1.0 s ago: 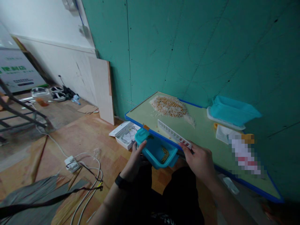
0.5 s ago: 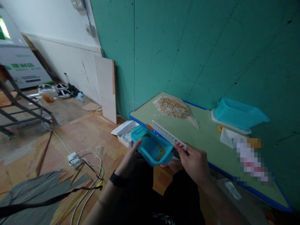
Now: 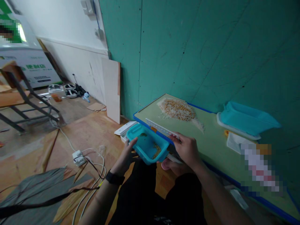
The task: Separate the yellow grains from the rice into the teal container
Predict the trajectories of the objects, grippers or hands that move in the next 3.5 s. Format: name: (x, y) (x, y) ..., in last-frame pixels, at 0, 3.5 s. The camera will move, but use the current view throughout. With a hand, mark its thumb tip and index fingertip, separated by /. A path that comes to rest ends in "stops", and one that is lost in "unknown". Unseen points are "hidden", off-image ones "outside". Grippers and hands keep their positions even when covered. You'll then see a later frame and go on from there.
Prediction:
white slotted plastic scraper: (162, 130) (182, 117)
right hand: (170, 134)/(167, 134) (186, 120)/(188, 123)

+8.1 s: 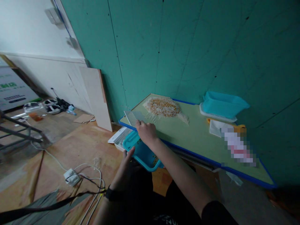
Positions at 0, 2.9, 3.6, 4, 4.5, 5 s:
white slotted plastic scraper: (134, 119) (182, 112) (180, 112) (179, 113) stops
right hand: (140, 124)/(139, 123) (187, 113)/(188, 114) (183, 114)/(186, 115) (182, 114)/(185, 116) (181, 115)/(184, 116) (180, 115)/(184, 117)

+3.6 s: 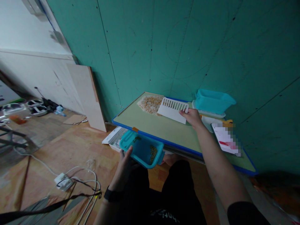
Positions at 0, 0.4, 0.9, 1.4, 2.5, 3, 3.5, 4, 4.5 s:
white slotted plastic scraper: (173, 110) (172, 110) (171, 112) (171, 111) (170, 112) (170, 112) (169, 113) (168, 114) (171, 116)
right hand: (176, 111)/(179, 113) (176, 111)/(179, 114) (174, 112)/(177, 114) (173, 112)/(177, 114) (173, 113)/(177, 115) (173, 113)/(177, 115) (173, 114)/(176, 115) (172, 116)/(176, 117) (174, 118)/(177, 119)

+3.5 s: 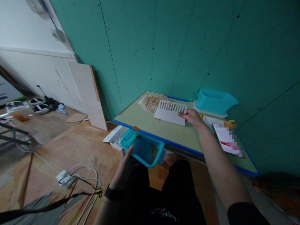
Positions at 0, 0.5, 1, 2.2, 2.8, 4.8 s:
white slotted plastic scraper: (170, 112) (169, 114) (172, 116) (155, 134) (169, 114) (150, 136)
right hand: (174, 114)/(177, 115) (173, 115)/(177, 116) (175, 118)/(178, 118) (163, 139)/(160, 141) (173, 118)/(175, 124) (161, 140)/(155, 140)

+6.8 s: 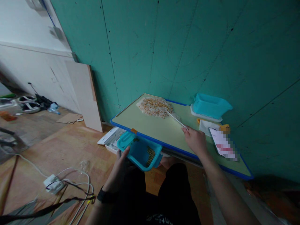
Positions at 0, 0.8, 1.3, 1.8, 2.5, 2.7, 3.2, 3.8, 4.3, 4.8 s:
small teal container: (140, 151) (141, 151) (141, 151) (141, 151) (141, 151) (141, 151) (142, 152) (148, 153) (148, 154) hidden
white slotted plastic scraper: (177, 121) (175, 118) (176, 119) (174, 119) (171, 120) (171, 121) (178, 125) (177, 133) (169, 133) (169, 119)
right hand: (184, 129)/(182, 129) (179, 123)/(179, 127) (179, 122)/(181, 127) (177, 122)/(179, 127) (176, 124)/(177, 128) (176, 124)/(176, 127) (182, 128)/(184, 135) (183, 137)/(182, 142) (176, 138)/(172, 137) (173, 122)/(173, 122)

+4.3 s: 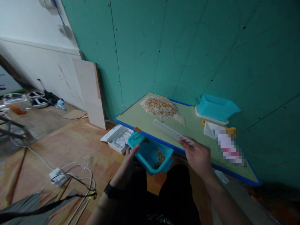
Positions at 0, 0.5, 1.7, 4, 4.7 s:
white slotted plastic scraper: (173, 133) (173, 119) (160, 137) (159, 111) (158, 113)
right hand: (180, 139)/(176, 137) (177, 122)/(177, 122) (170, 142)/(166, 140) (161, 113)/(164, 113) (161, 115)/(164, 116)

